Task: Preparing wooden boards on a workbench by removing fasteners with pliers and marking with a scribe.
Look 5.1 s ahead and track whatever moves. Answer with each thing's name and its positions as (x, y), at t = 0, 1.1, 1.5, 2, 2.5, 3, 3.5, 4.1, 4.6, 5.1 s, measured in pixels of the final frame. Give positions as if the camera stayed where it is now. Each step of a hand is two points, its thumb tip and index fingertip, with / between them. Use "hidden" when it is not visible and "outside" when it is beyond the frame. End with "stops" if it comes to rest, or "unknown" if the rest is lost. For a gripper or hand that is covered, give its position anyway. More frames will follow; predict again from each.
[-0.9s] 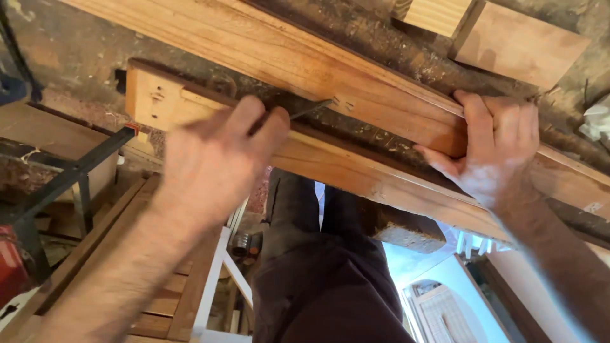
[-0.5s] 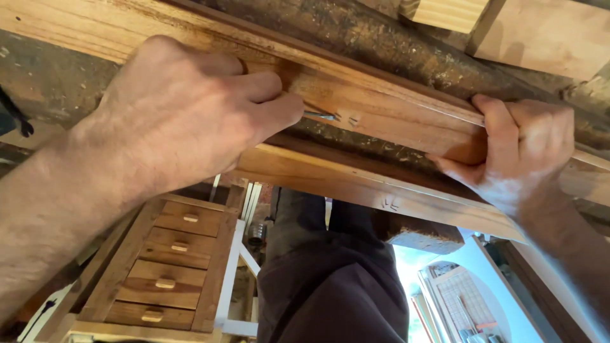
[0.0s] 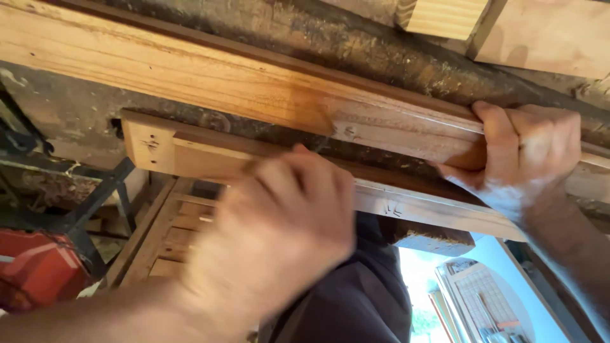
thin metal screwdriver: (313, 152) (309, 119) (316, 130) (308, 174) (354, 166) (385, 170) (377, 148) (389, 183) (396, 176) (395, 190)
left hand: (291, 157)/(286, 157) (229, 84)/(260, 112) (270, 132)/(274, 149) (300, 190)/(295, 181) (366, 204)/(347, 175) (421, 201)/(387, 180) (416, 192)/(392, 168) (422, 212)/(393, 193) (429, 205)/(398, 183) (422, 222)/(404, 204)
right hand: (433, 166)/(485, 104) (448, 167)/(491, 105) (443, 169)/(490, 102) (435, 158)/(482, 99) (437, 155)/(500, 96) (466, 188)/(512, 122) (482, 202)/(517, 135) (467, 203)/(510, 136) (480, 210)/(522, 140) (493, 218)/(541, 144)

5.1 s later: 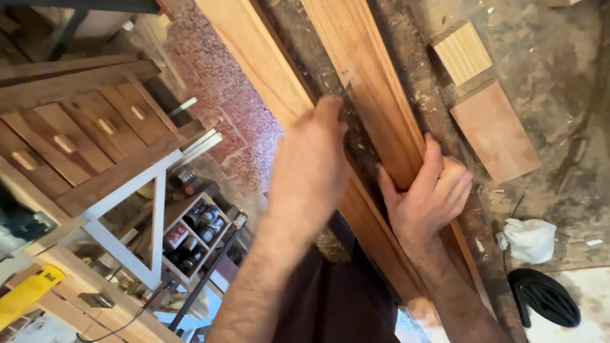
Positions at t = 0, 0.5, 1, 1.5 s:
thin metal screwdriver: (341, 101) (350, 111) (355, 108) (349, 116)
left hand: (340, 136)/(339, 118) (358, 148)/(347, 119) (363, 141)/(353, 118) (349, 134)/(344, 123)
right hand: (379, 169)/(431, 141) (378, 164)/(429, 141) (392, 165)/(431, 145) (375, 181)/(432, 151)

